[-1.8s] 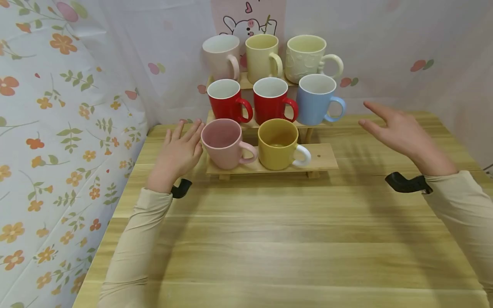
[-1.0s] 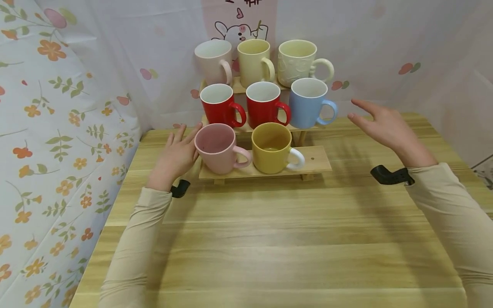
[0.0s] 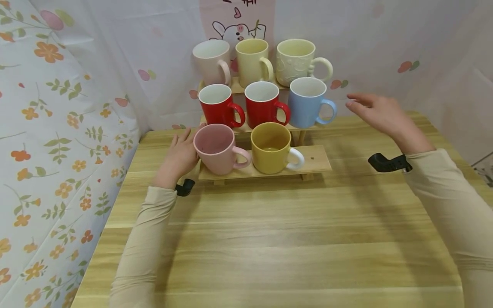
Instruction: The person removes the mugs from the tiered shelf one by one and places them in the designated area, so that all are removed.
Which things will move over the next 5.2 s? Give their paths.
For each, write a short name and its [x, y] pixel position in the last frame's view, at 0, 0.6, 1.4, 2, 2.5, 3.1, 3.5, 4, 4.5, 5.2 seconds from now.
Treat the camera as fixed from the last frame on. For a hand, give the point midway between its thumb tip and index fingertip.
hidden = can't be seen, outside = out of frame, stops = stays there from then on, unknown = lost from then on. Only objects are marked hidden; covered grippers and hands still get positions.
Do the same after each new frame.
cream embossed mug: [295, 61] [295, 61] [295, 61] [295, 61] [295, 61] [295, 61] [295, 61] [295, 61] [295, 61] [307, 58]
right hand: [354, 96] [351, 95] [346, 84] [349, 74] [341, 60] [329, 58] [323, 64] [323, 64] [325, 63] [338, 61]

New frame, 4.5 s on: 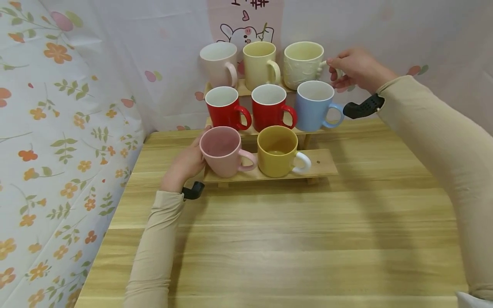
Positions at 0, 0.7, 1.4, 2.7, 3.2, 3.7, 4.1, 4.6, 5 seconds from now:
cream embossed mug: [303, 64] [315, 61] [338, 59] [345, 89] [338, 105] [331, 115] [327, 119] stops
right hand: [333, 67] [347, 65] [369, 64] [369, 96] [358, 112] [348, 122] [346, 126] [341, 129] [339, 131]

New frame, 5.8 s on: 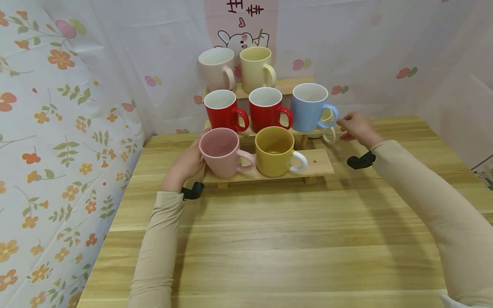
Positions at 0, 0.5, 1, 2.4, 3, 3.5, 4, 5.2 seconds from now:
right hand: [343, 122] [349, 111] [350, 99] [318, 74] [298, 68] [287, 68] [274, 71] [277, 71]

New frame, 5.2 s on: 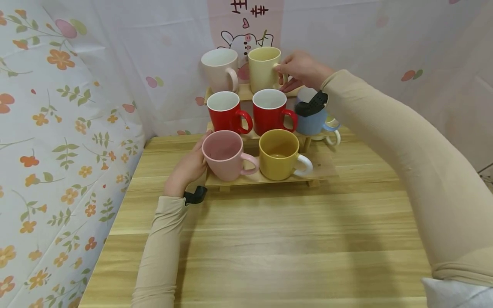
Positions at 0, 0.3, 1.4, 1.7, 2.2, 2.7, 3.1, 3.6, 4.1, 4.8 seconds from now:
pale yellow mug: [264, 68] [273, 64] [313, 56] [327, 56] [348, 61] [361, 74] [364, 87] [360, 101] [354, 111] [349, 117]
right hand: [281, 73] [289, 68] [330, 60] [345, 60] [364, 67] [376, 81] [377, 93] [372, 109] [363, 120] [357, 127]

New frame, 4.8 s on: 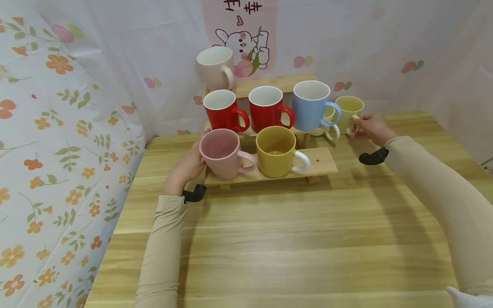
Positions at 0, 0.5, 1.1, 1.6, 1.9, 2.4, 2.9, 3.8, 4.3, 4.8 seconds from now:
right hand: [357, 124] [356, 124] [368, 117] [371, 112] [369, 104] [366, 93] [353, 79] [324, 63] [305, 63] [288, 67]

